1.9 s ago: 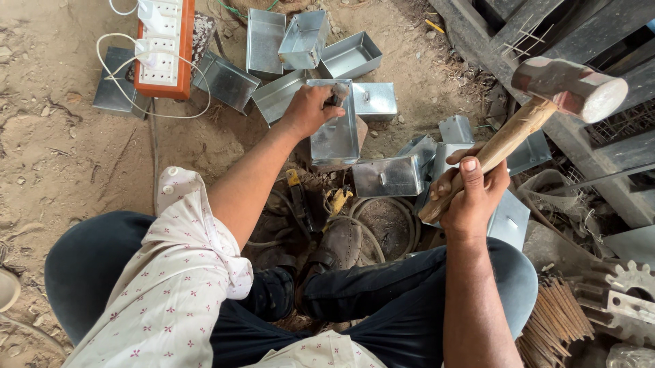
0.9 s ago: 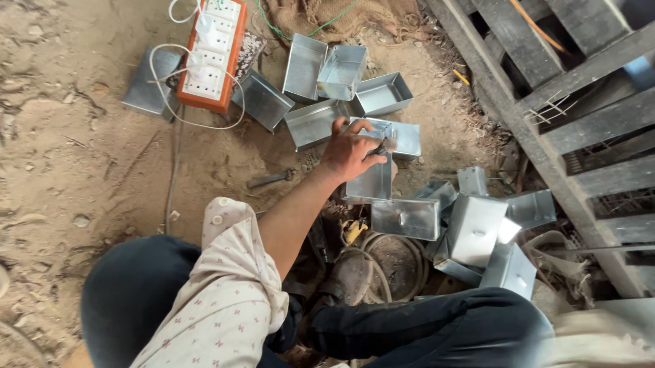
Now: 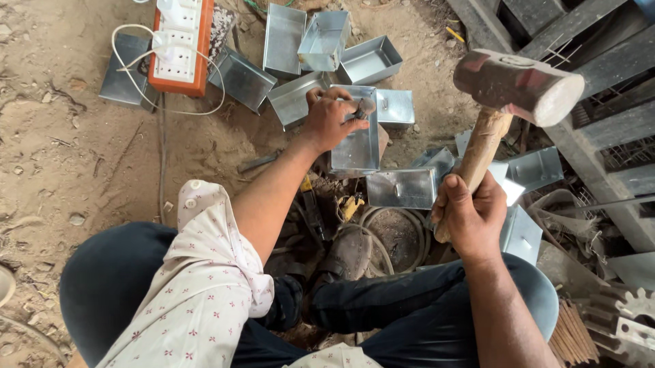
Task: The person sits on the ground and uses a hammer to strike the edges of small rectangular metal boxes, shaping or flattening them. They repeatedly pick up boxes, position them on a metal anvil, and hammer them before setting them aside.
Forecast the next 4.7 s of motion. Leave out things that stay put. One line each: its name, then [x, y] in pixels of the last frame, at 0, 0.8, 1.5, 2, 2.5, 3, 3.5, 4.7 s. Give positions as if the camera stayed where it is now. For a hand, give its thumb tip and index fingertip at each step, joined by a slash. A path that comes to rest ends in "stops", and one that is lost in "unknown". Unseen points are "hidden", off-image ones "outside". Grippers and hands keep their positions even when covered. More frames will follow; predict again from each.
wooden-handled sledge hammer: [489, 128] [460, 113] [439, 103] [576, 126] [416, 110] [465, 108] [389, 130] [244, 179]
dark steel chisel: [360, 110] [360, 115] [354, 103] [357, 110] [357, 108] [350, 94] [353, 120] [209, 150]
left hand: [367, 128]/[362, 114] [366, 135]/[360, 119] [366, 120]/[359, 107] [365, 128]/[356, 116] [371, 121]/[361, 109] [364, 107]/[356, 97] [363, 126]/[354, 113] [209, 155]/[198, 153]
right hand: [453, 179]/[451, 185] [600, 183]/[574, 184] [422, 167]/[423, 173] [489, 170]/[483, 178] [412, 161]/[418, 174] [439, 154]/[438, 167] [397, 166]/[402, 191] [249, 217]/[264, 207]

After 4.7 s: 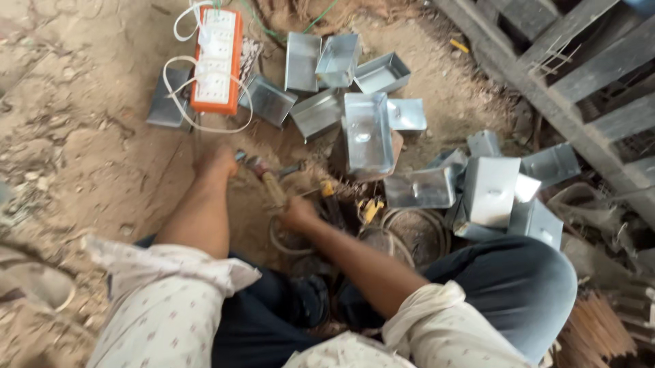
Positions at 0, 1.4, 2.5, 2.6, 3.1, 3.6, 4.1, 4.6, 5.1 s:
wooden-handled sledge hammer: [269, 181] [232, 189] stops
dark steel chisel: [237, 156] [210, 187] stops
galvanized metal box with slot: [367, 134] [338, 106] [370, 136] [380, 117] [368, 106] [378, 115] [366, 123] stops
left hand: [237, 163]/[227, 163] [327, 112]/[316, 97] [317, 106]/[285, 80] [330, 106]/[296, 73] [300, 93]/[319, 93] [291, 89]/[323, 94] [260, 87]/[290, 58] [253, 88]/[284, 63] [258, 80]/[299, 67]
right hand: [274, 218]/[287, 209] [381, 132]/[379, 113] [383, 175]/[401, 112] [393, 159]/[401, 109] [467, 93]/[391, 109] [456, 108]/[417, 93] [384, 173]/[423, 93] [385, 171]/[433, 95] [393, 173]/[424, 92]

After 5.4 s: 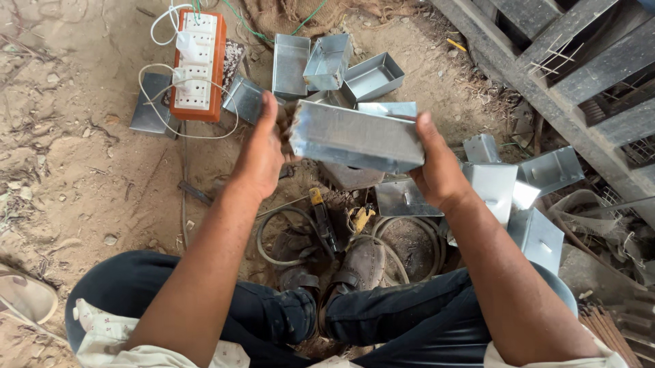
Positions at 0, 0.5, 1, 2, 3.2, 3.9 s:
galvanized metal box with slot: [357, 136] [349, 118] [342, 117] [366, 120] [518, 192] [518, 192]
left hand: [262, 93]/[301, 104] [278, 100]/[296, 105] [271, 98]/[292, 102] [295, 118]/[302, 122] [292, 276]/[275, 270] [295, 294]/[281, 284]
right hand: [422, 119]/[390, 114] [426, 113]/[384, 124] [412, 121]/[384, 134] [433, 134]/[424, 120] [519, 184]/[531, 159] [365, 125]/[364, 90]

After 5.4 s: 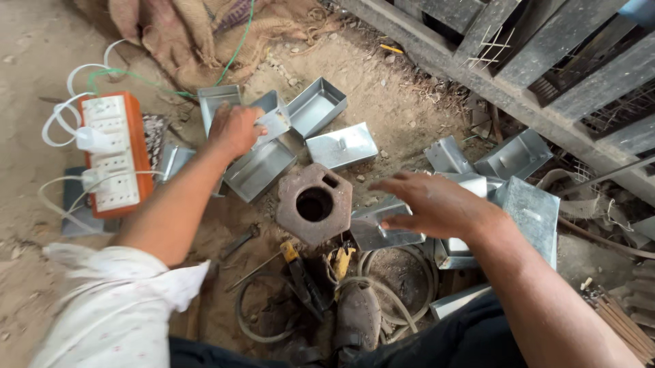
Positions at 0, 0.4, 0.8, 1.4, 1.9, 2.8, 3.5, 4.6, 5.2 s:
galvanized metal box: [266, 119] [265, 227] [272, 278] [275, 257] [300, 266] [278, 256] [268, 253] [306, 234] [302, 240]
left hand: [266, 130]/[261, 118] [260, 214]/[261, 194] [276, 244]/[273, 224] [291, 261]/[286, 201] [293, 263]/[290, 206] [294, 230]/[291, 181] [287, 232]/[278, 176] [298, 241]/[302, 227] [198, 296]/[184, 292]
right hand: [379, 227]/[366, 184] [387, 259]/[374, 212] [391, 276]/[380, 226] [385, 277]/[371, 223] [385, 277]/[370, 220] [390, 272]/[379, 218] [382, 284]/[369, 236] [379, 287]/[361, 238] [376, 306]/[353, 242]

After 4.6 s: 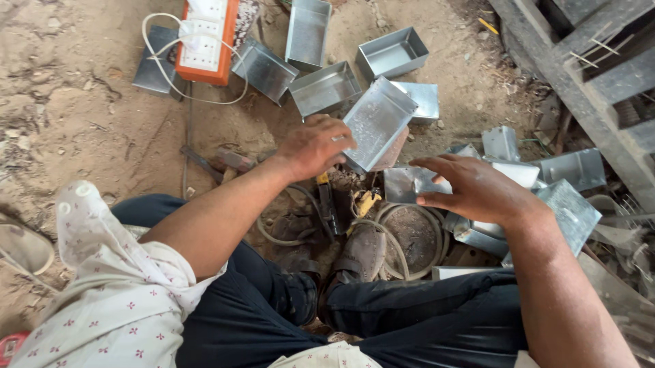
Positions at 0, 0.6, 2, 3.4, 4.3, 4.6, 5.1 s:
wooden-handled sledge hammer: [232, 170] [232, 170] [328, 54] outside [440, 139] [486, 139] [491, 137]
galvanized metal box: [376, 124] [373, 124] [373, 124] [381, 127] [379, 115] [385, 115] [387, 119]
left hand: [342, 157]/[351, 145] [227, 189]/[215, 182] [350, 84]/[329, 80] [358, 148]/[385, 107] [373, 142]/[395, 84] stops
right hand: [415, 200]/[410, 159] [414, 203]/[407, 154] [359, 164]/[365, 111] [642, 204]/[639, 196] [418, 156]/[421, 154] [472, 142]/[465, 141] [490, 126]/[473, 165]

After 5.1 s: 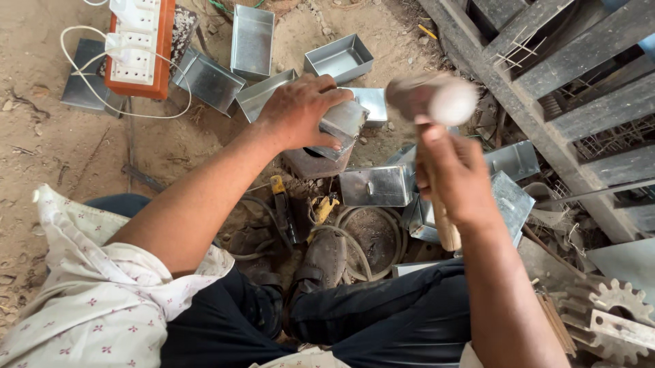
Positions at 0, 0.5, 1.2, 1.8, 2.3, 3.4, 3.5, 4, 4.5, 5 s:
wooden-handled sledge hammer: [434, 138] [399, 136] [435, 131] [415, 131] [404, 131] [399, 124] [403, 127] [388, 142] [391, 142] [403, 136]
right hand: [432, 128]/[422, 165] [397, 134]/[391, 163] [428, 130]/[418, 163] [405, 131]/[397, 136] [391, 136]/[392, 150] [390, 124]/[395, 155] [395, 128]/[398, 159] [372, 144]/[389, 168] [378, 147]/[401, 165] [390, 136]/[403, 163]

